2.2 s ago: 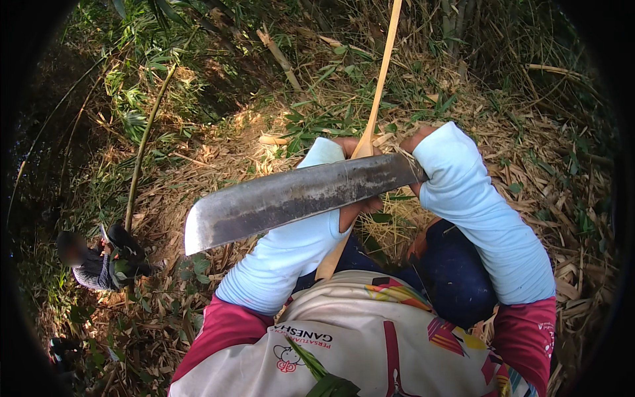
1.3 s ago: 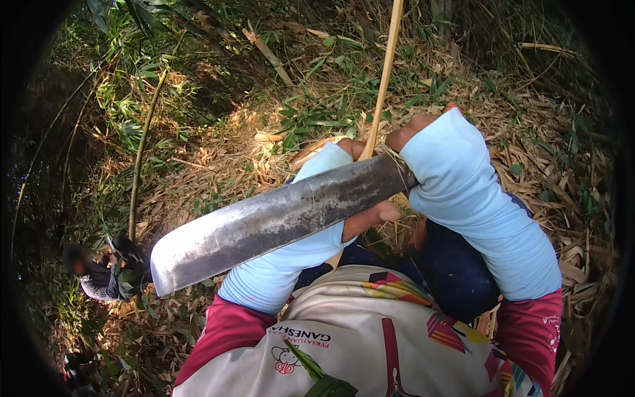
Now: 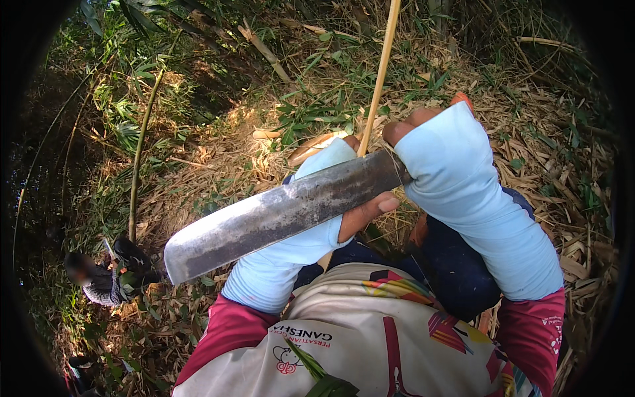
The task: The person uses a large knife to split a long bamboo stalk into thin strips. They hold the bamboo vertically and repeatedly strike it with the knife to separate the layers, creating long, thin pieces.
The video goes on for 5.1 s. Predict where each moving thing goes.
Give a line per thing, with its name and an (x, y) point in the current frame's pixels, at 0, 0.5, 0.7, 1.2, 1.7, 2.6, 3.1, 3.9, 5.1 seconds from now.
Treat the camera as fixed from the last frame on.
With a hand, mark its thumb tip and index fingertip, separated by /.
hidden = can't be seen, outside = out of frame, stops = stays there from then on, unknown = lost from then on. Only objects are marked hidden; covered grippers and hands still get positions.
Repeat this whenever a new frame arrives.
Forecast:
large steel machete: (302, 204) (304, 170) (300, 165) (315, 160) (491, 12) (303, 182) (301, 177) (297, 171) (295, 164)
tapered bamboo strip: (366, 137) (356, 127) (357, 123) (362, 121) (341, 150) (340, 120) (348, 123) (346, 111) (350, 122)
left hand: (398, 210)/(370, 157) (390, 171)/(367, 144) (384, 167)/(369, 140) (385, 167)/(371, 136) (343, 186)/(347, 184) (365, 181)/(349, 141) (376, 188)/(358, 158) (350, 151)/(345, 142) (382, 171)/(361, 145)
right hand: (397, 157)/(395, 146) (398, 139)/(396, 123) (394, 136)/(395, 128) (404, 130)/(400, 117) (496, 70)/(506, 62) (398, 163)/(388, 147) (400, 148)/(393, 135) (403, 158)/(381, 133) (396, 135)/(394, 125)

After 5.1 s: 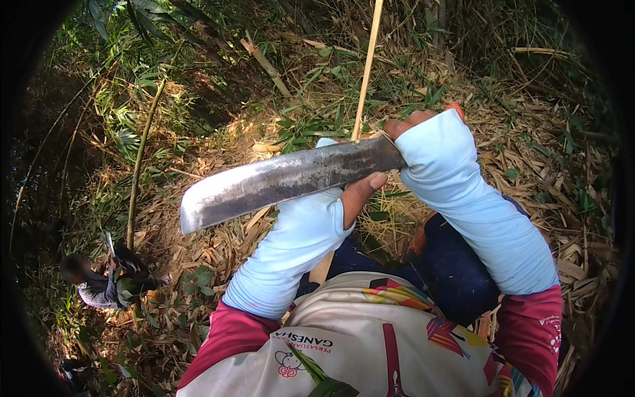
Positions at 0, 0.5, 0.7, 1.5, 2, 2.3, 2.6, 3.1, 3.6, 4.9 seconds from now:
large steel machete: (304, 173) (303, 185) (304, 185) (309, 184) (308, 187) (308, 187) (308, 190) (305, 183) (305, 168) (449, 13)
tapered bamboo strip: (356, 134) (348, 137) (354, 139) (356, 143) (354, 141) (355, 142) (356, 143) (359, 143) (361, 131) (343, 134)
left hand: (385, 179)/(366, 156) (380, 188)/(348, 160) (376, 188)/(349, 159) (381, 185)/(363, 170) (384, 192)/(351, 162) (387, 193)/(355, 162) (385, 191)/(360, 163) (381, 188)/(362, 165) (378, 165)/(366, 150) (342, 162)/(354, 145)
right hand: (397, 146)/(395, 138) (394, 161)/(391, 151) (395, 159)/(391, 148) (396, 151)/(394, 141) (399, 162)/(391, 152) (399, 165)/(390, 153) (398, 159)/(393, 149) (399, 164)/(387, 145) (391, 140)/(389, 131) (446, 86)/(454, 72)

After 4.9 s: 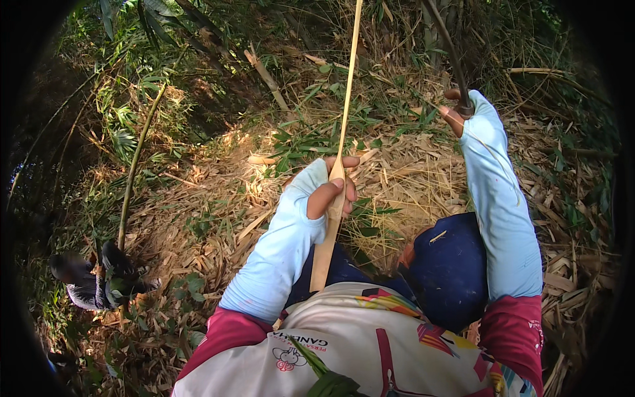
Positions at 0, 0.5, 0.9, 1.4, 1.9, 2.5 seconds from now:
large steel machete: (446, 40) (315, 176) (306, 152) (376, 75) (348, 88) (354, 82)
tapered bamboo strip: (340, 152) (324, 140) (316, 138) (301, 153) (295, 157) (264, 154)
left hand: (339, 178)/(350, 162) (328, 155)/(332, 148) (331, 178)/(332, 170) (325, 195)/(322, 178) (304, 177)/(306, 164) (266, 157)/(272, 152)
right hand: (439, 109)/(447, 96) (403, 176)/(392, 160) (387, 178)/(386, 162) (391, 153)/(400, 141) (384, 165)/(393, 151) (389, 164)/(394, 150)

